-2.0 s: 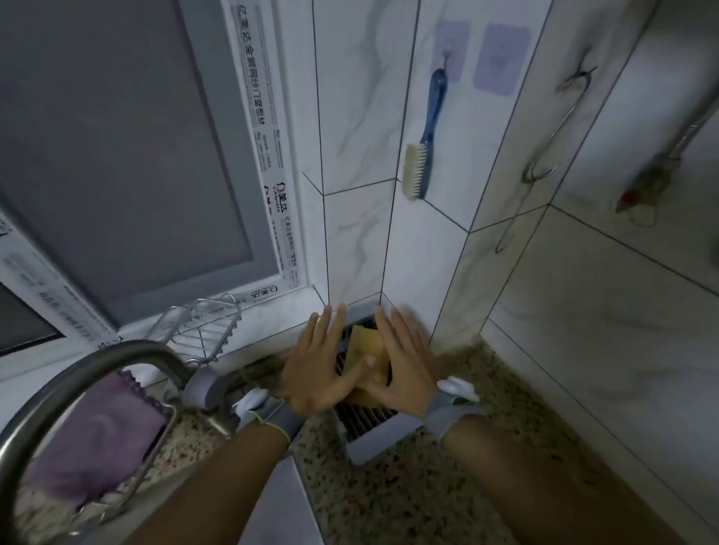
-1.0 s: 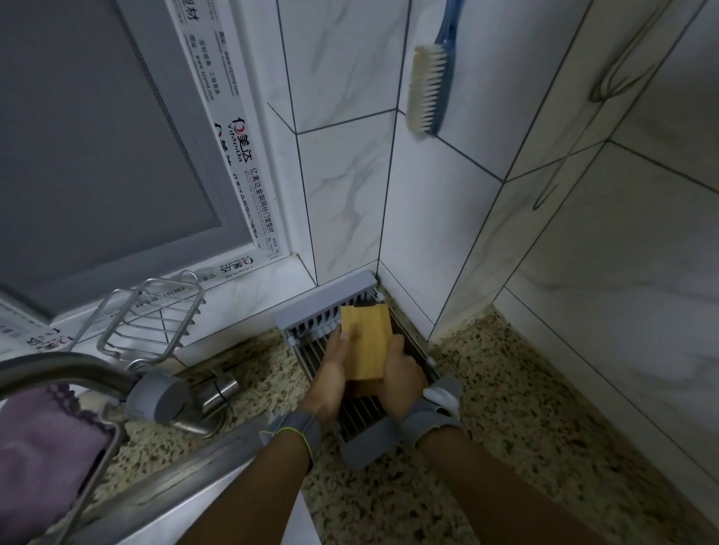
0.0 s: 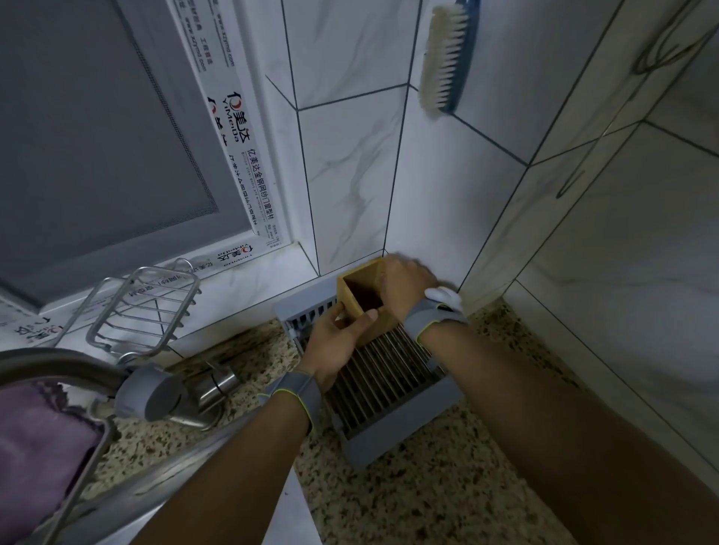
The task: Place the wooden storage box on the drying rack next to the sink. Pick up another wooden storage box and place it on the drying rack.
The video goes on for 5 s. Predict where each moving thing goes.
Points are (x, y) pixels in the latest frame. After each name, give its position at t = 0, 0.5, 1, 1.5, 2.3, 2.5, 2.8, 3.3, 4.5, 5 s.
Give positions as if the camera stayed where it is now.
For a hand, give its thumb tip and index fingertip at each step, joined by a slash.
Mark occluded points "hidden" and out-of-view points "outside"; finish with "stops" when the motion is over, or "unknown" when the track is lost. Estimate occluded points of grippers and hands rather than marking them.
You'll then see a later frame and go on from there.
square wooden storage box: hidden hidden hidden hidden outside outside outside outside (297, 478) (321, 337)
left hand: (379, 305)/(367, 296) (374, 299)/(366, 293) (346, 320)/(343, 313) outside outside outside outside outside (253, 467)/(269, 444) (367, 448)/(329, 389)
right hand: (392, 278)/(388, 271) (390, 274)/(385, 269) (400, 333)/(402, 313) (348, 488)/(344, 472) outside outside outside outside (260, 538)/(284, 512) (311, 369)/(330, 355)

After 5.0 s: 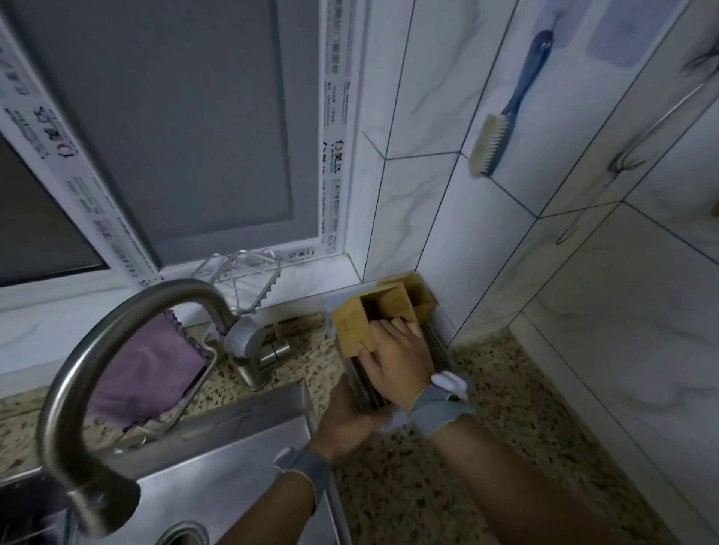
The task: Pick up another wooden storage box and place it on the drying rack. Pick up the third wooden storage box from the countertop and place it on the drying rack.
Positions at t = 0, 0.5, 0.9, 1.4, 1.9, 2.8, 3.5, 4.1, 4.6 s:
left hand: (395, 408)/(368, 364) (414, 419)/(351, 359) (412, 414)/(353, 362) (410, 417)/(350, 361) (420, 422)/(360, 363) outside/(454, 497) outside outside outside
right hand: (362, 340)/(375, 334) (358, 337)/(369, 335) (349, 333)/(358, 327) (347, 329)/(352, 314) (350, 346)/(359, 312) (481, 533)/(492, 476) outside outside unknown

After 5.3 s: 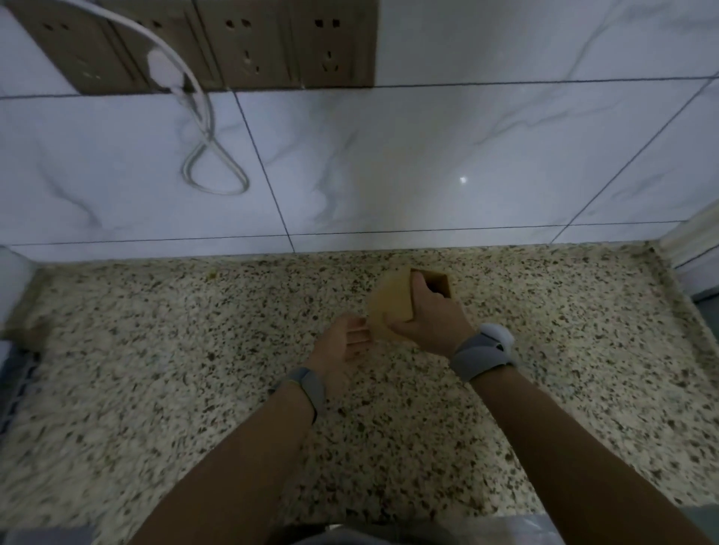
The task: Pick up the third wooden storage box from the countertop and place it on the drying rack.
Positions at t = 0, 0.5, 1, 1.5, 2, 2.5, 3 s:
square wooden storage box: (404, 303) (244, 311) (112, 334) outside outside outside outside
left hand: (357, 315)/(371, 328) (196, 314)/(239, 313) (43, 351)/(108, 341) outside outside outside outside
right hand: (388, 316)/(415, 267) (221, 336)/(239, 269) (78, 369)/(92, 297) outside outside outside outside

